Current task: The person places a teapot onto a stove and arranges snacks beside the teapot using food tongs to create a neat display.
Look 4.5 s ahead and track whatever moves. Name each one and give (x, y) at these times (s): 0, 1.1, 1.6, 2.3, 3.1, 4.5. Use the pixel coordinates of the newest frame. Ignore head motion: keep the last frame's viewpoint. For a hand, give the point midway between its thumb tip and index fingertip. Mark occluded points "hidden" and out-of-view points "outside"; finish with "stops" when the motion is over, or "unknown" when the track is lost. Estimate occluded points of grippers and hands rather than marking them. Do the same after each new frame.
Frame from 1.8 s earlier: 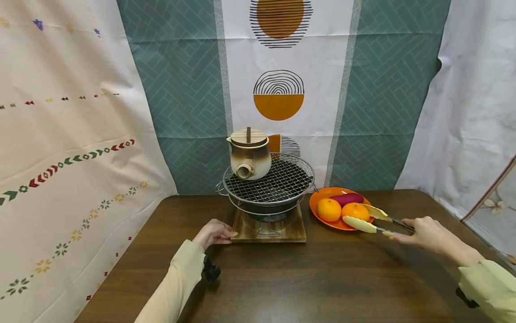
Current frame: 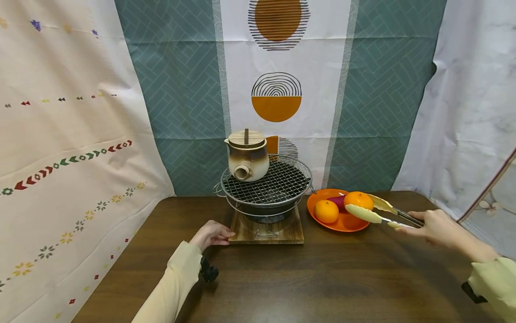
metal tongs with pale yellow tips: (390, 217) (386, 206) (381, 196) (373, 182) (359, 170) (331, 162)
orange: (358, 204) (355, 193) (348, 184) (341, 169) (327, 159) (302, 153)
right hand: (401, 221) (398, 211) (391, 202) (385, 187) (370, 175) (339, 171)

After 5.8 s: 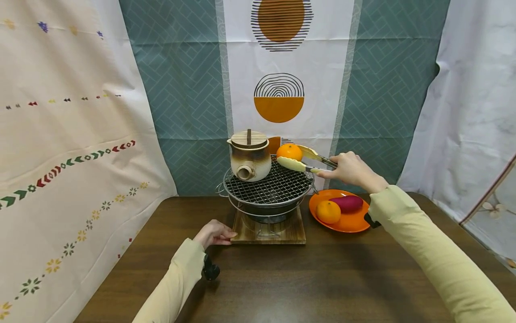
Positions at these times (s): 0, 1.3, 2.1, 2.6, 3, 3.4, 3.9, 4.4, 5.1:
metal tongs with pale yellow tips: (314, 164) (308, 165) (307, 164) (308, 164) (311, 162) (315, 161) (320, 158) (328, 158) (339, 165)
right hand: (324, 175) (318, 176) (314, 175) (316, 175) (320, 174) (324, 172) (330, 170) (337, 171) (347, 177)

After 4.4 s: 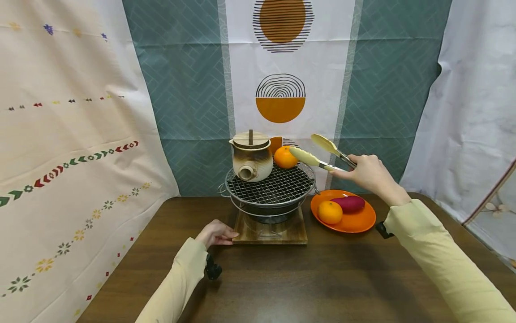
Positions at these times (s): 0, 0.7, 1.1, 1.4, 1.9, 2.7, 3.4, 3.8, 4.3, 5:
metal tongs with pale yellow tips: (329, 159) (340, 165) (342, 168) (345, 171) (351, 177) (359, 184) (363, 199) (361, 208) (358, 214) (355, 218)
right hand: (338, 171) (348, 177) (352, 183) (356, 188) (362, 191) (371, 201) (372, 211) (371, 220) (367, 227) (363, 231)

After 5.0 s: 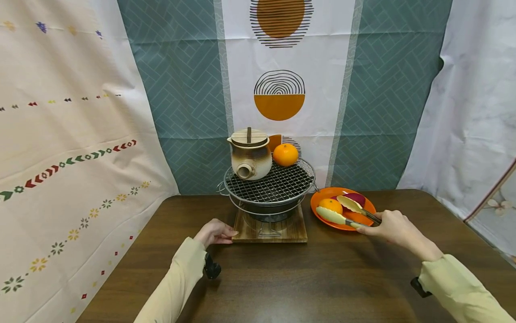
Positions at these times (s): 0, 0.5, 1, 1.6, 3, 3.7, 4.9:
metal tongs with pale yellow tips: (355, 216) (353, 218) (352, 217) (352, 217) (358, 209) (363, 200) (367, 182)
orange: (330, 210) (330, 210) (330, 210) (330, 209) (334, 200) (338, 191) (340, 169)
right hand: (363, 229) (359, 227) (360, 225) (360, 226) (364, 220) (371, 209) (376, 196)

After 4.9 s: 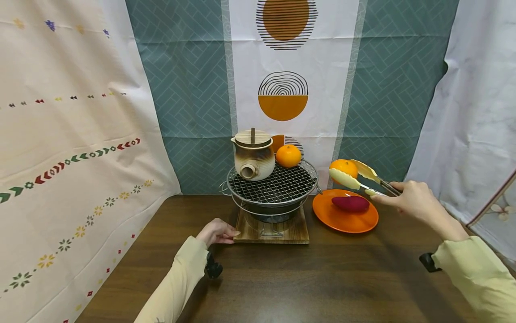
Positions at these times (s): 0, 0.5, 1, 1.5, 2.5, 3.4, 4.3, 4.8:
metal tongs with pale yellow tips: (370, 184) (367, 180) (362, 176) (351, 173) (335, 173) stops
orange: (343, 171) (339, 167) (333, 164) (323, 162) (307, 165) (303, 168) stops
right hand: (379, 198) (375, 192) (370, 189) (361, 188) (346, 180) stops

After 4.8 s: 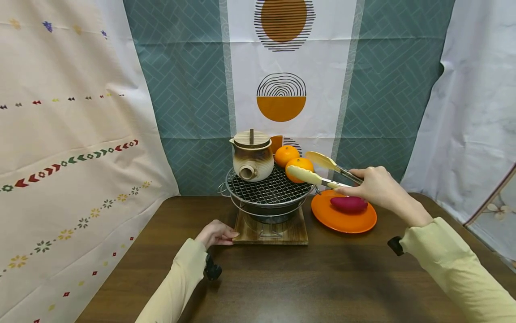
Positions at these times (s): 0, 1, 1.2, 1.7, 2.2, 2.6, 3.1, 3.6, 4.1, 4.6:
metal tongs with pale yellow tips: (330, 174) (345, 166) (347, 164) (352, 164) (359, 165) (364, 170) (368, 179) (371, 185) (373, 192) (374, 200)
right hand: (341, 181) (354, 182) (355, 180) (360, 178) (366, 178) (372, 186) (378, 194) (381, 199) (383, 206) (385, 213)

